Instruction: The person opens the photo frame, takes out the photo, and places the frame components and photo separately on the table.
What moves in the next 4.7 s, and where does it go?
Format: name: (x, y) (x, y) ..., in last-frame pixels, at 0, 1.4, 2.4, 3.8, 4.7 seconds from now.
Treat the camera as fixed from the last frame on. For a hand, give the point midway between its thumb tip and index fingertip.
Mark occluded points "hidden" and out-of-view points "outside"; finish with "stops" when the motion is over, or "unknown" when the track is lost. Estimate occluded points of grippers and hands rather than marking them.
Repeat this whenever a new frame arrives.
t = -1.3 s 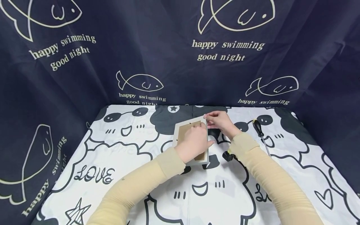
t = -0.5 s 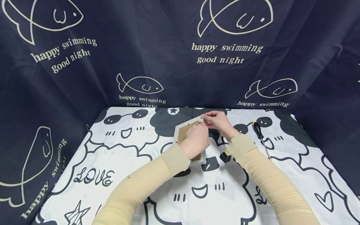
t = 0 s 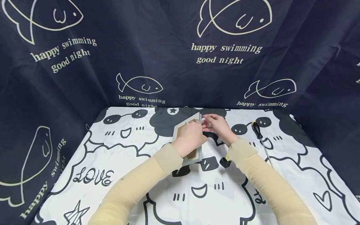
cream picture frame: (187, 140) (180, 141) (173, 140) (181, 129) (189, 136)
photo of an orange flower vase: hidden hidden hidden (182, 129) (190, 136)
brown backing board: (186, 139) (177, 148) hidden hidden hidden
left hand: (204, 130) (191, 127) (179, 128) (177, 116) (178, 125)
right hand: (207, 116) (190, 138) (190, 142) (195, 133) (208, 136)

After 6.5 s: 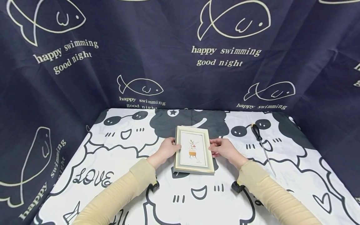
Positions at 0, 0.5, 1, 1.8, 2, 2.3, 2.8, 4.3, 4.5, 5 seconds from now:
cream picture frame: (193, 150) (193, 150) (193, 151) (193, 151) (193, 151) (193, 150) (187, 146) (156, 135) (153, 135) (151, 134)
left hand: (182, 144) (182, 147) (181, 150) (181, 148) (181, 148) (180, 148) (174, 142) (145, 131) (143, 131) (141, 130)
right hand: (213, 145) (213, 145) (212, 145) (213, 148) (213, 148) (213, 147) (206, 144) (175, 132) (173, 133) (170, 133)

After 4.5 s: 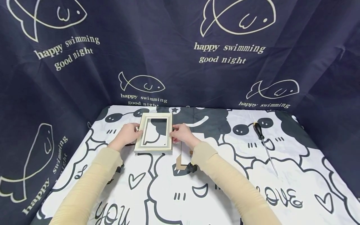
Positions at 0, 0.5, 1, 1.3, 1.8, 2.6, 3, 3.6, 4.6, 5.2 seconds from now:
photo of an orange flower vase: (186, 153) (186, 153) (186, 153) (186, 153) (186, 153) (186, 153) (186, 153) (186, 153) (186, 153) (193, 147)
left hand: (144, 128) (142, 128) (142, 128) (141, 129) (143, 136) (167, 143) (180, 145) (185, 150) stops
right hand: (174, 131) (171, 131) (171, 132) (172, 132) (178, 132) (203, 135) (209, 141) (211, 150) stops

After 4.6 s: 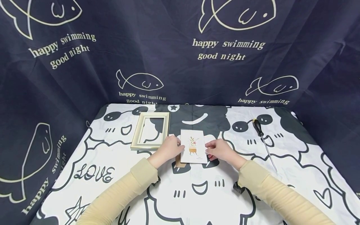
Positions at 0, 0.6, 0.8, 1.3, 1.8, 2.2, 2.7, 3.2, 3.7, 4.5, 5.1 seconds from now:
photo of an orange flower vase: (193, 146) (193, 147) (193, 148) (192, 147) (193, 147) (193, 146) (194, 146) (196, 146) (199, 145) (201, 146) (207, 147)
brown backing board: (179, 162) (179, 162) (179, 162) (179, 162) (179, 162) (179, 162) (179, 162) (190, 160) (185, 151) (185, 148) (189, 147)
right hand: (209, 149) (209, 150) (209, 150) (207, 151) (206, 151) (206, 151) (211, 150) (212, 151) (211, 149) (214, 148) (221, 148)

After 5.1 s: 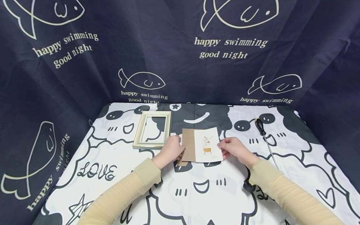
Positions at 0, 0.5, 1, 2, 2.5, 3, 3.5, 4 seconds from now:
photo of an orange flower vase: (208, 145) (214, 144) (218, 141) (201, 126) (196, 126) (195, 128) stops
left hand: (185, 143) (185, 147) (185, 145) (193, 127) (189, 127) (188, 129) (186, 130) (185, 130)
right hand: (222, 148) (228, 146) (234, 143) (216, 129) (211, 129) (209, 131) (207, 132) (207, 133)

